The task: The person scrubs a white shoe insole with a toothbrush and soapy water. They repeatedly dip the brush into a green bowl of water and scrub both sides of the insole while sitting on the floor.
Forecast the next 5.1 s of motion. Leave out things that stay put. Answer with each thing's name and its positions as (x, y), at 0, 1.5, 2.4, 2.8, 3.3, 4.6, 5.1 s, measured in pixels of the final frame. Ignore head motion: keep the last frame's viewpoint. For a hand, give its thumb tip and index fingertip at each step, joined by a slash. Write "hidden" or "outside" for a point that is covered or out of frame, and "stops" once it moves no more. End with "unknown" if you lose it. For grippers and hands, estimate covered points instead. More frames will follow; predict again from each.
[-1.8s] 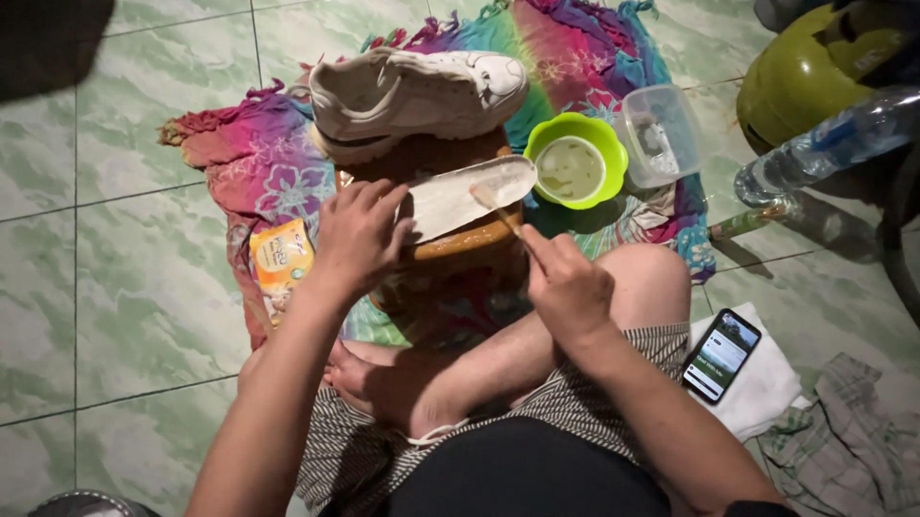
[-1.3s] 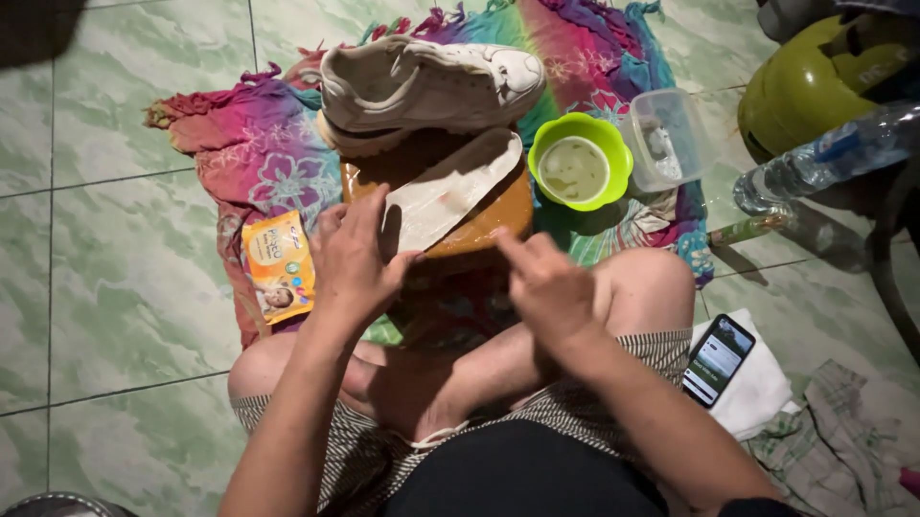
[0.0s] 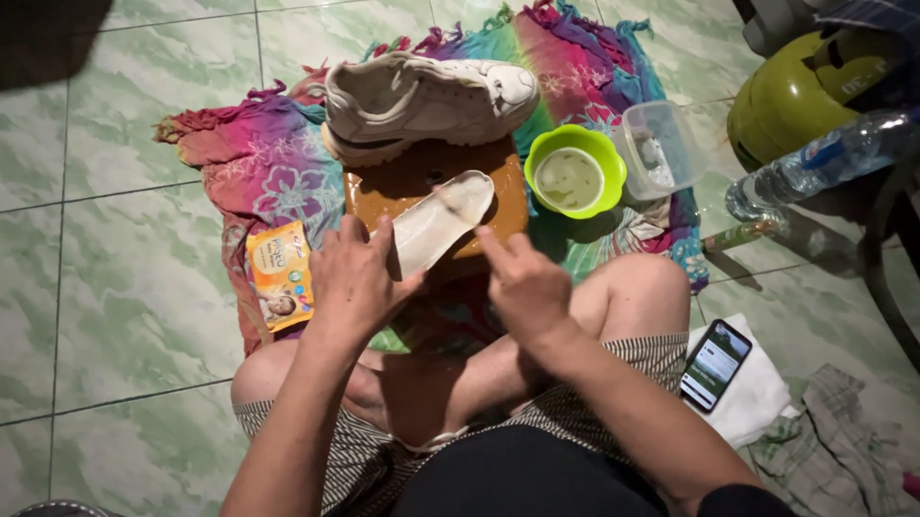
white shoe insole: (420, 234) (433, 212) (430, 207) (436, 208) (426, 211) (409, 237) (416, 227)
toothbrush: (471, 224) (451, 235) (394, 283) (473, 240) (502, 218) (479, 227) (484, 214)
left hand: (427, 273)/(386, 221) (367, 234)/(367, 250) (344, 259)/(365, 265) (363, 251)/(373, 257) (356, 257)/(372, 270) (348, 267)/(358, 277) (378, 265)/(378, 274)
right hand: (501, 265)/(477, 230) (481, 270)/(457, 240) (435, 302)/(404, 293) (500, 266)/(482, 249) (530, 245)/(516, 230) (499, 244)/(486, 231) (507, 240)/(494, 223)

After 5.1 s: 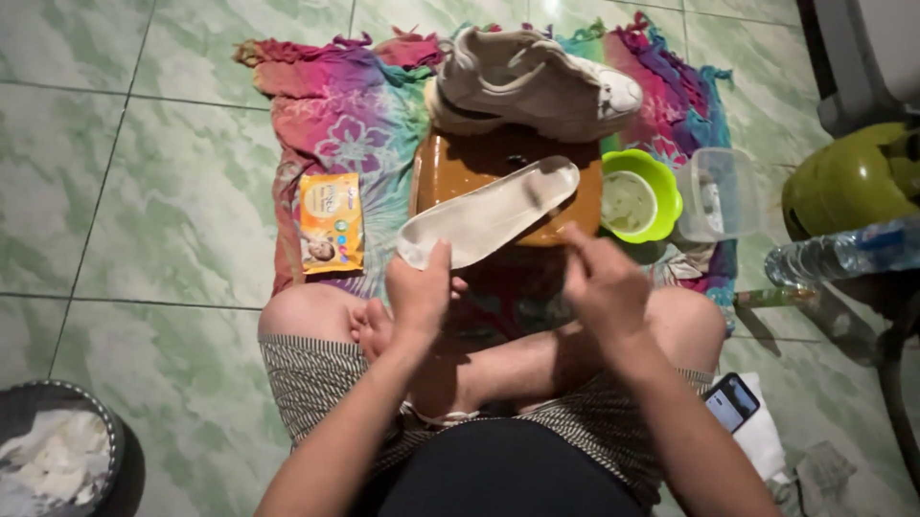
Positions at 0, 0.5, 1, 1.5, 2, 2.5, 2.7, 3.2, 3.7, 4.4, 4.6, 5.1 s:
white shoe insole: (486, 217) (487, 222) (475, 224) (462, 230) (467, 226) (463, 225) (467, 222) (479, 220) (468, 218) (467, 220) (462, 219) (475, 213)
toothbrush: (558, 220) (586, 220) (585, 223) (583, 237) (583, 227) (580, 227) (581, 228) (511, 240) (472, 245) (554, 198) (556, 198) (583, 211)
left hand: (442, 243)/(435, 253) (446, 248)/(440, 262) (430, 253)/(425, 270) (416, 247)/(417, 253) (418, 246)/(422, 252) (412, 243)/(418, 254) (414, 241)/(415, 245) (424, 239)/(430, 259) (413, 240)/(429, 262) (415, 245)/(427, 272) (409, 242)/(420, 270) (418, 236)/(412, 246)
right hand: (573, 250)/(566, 231) (596, 247)/(595, 228) (596, 254)/(591, 237) (592, 264)/(588, 244) (594, 260)/(591, 240) (588, 259)/(586, 240) (590, 259)/(588, 239) (540, 277)/(519, 242) (503, 282)/(488, 250) (578, 233)/(563, 204) (585, 229)/(568, 202) (604, 247)/(594, 218)

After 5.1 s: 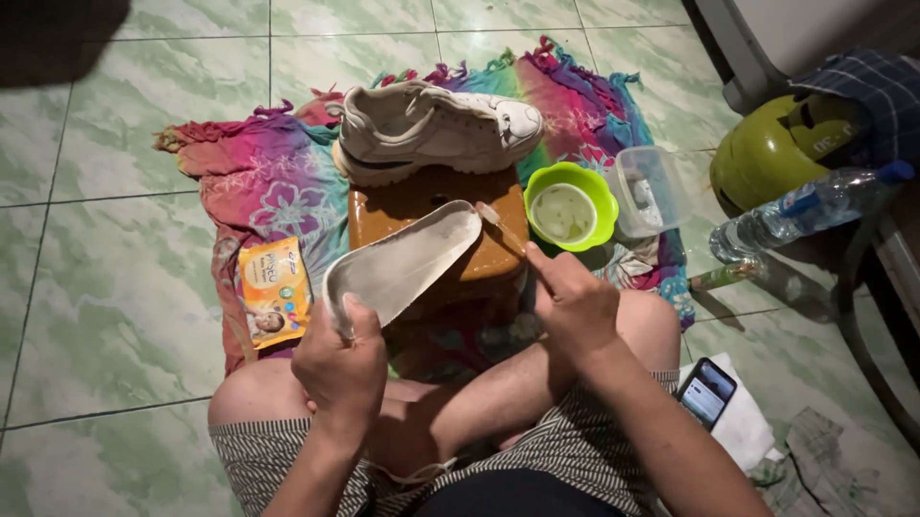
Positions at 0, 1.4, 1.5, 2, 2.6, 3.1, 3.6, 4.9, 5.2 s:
white shoe insole: (405, 266) (408, 266) (405, 267) (405, 270) (423, 263) (417, 263) (399, 272) (455, 235) (449, 230)
toothbrush: (515, 240) (456, 273) (492, 258) (417, 328) (390, 345) (437, 297) (496, 239) (624, 218) (628, 211)
left hand: (351, 301)/(347, 312) (365, 302)/(368, 319) (355, 297)/(345, 300) (328, 288)/(343, 291) (318, 286)/(353, 275) (361, 300)/(357, 287) (336, 324)/(333, 310) (409, 302)/(428, 264) (426, 290)/(405, 246)
right hand: (543, 270)/(527, 245) (479, 300)/(464, 285) (507, 282)/(499, 267) (455, 353)/(431, 331) (430, 375)/(404, 348) (471, 321)/(443, 298) (517, 265)/(503, 249) (629, 235)/(631, 228) (637, 229)/(635, 229)

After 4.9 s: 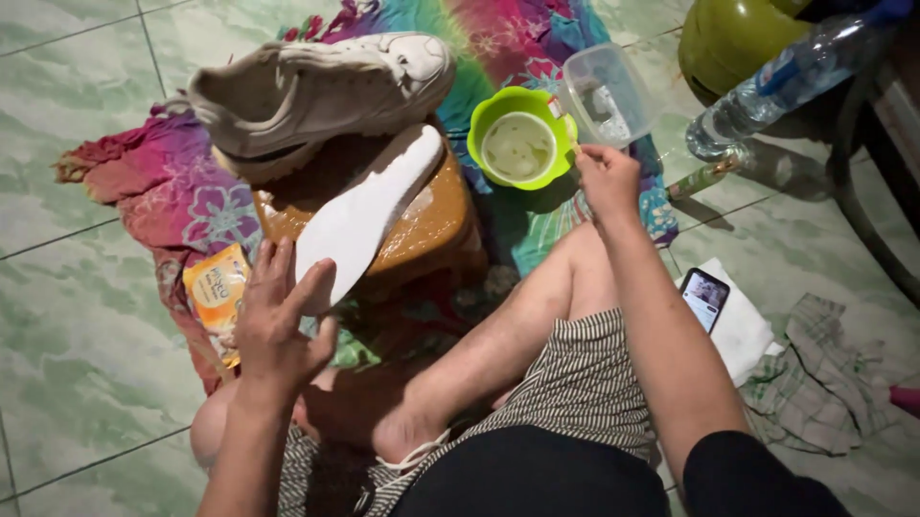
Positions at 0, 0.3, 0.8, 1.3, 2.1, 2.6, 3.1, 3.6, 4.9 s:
toothbrush: (572, 139) (569, 132) (534, 178) (546, 148) (555, 135) (519, 145) (544, 151) (530, 165) (536, 161)
left hand: (330, 302)/(330, 261) (347, 283)/(307, 243) (350, 271)/(312, 232) (346, 278)/(290, 232) (348, 285)/(293, 238) (338, 284)/(292, 241) (338, 287)/(295, 235) (338, 280)/(297, 238) (351, 280)/(303, 239)
right hand: (580, 158)/(581, 148) (583, 152)/(581, 151) (546, 184)/(548, 180) (564, 164)/(565, 155) (577, 153)/(575, 148) (546, 159)/(544, 157) (559, 160)/(562, 157) (549, 172)/(549, 172) (558, 173)/(557, 176)

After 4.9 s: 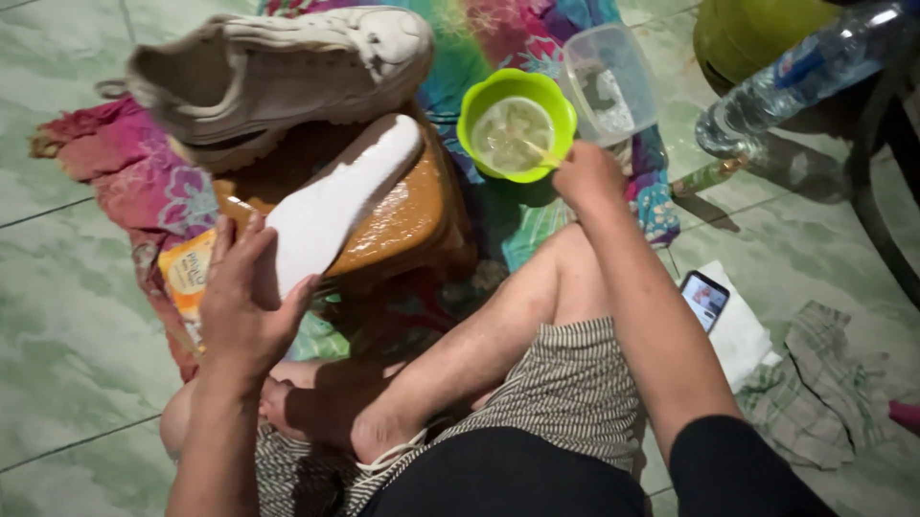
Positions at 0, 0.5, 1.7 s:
white shoe insole: (333, 207) (336, 206) (296, 245)
toothbrush: (540, 152) (439, 191) (326, 262)
left hand: (324, 280)/(271, 232) (278, 265)/(265, 270) (242, 282)/(238, 293)
right hand: (563, 168)/(562, 170) (482, 233)/(447, 202) (384, 286)/(333, 266)

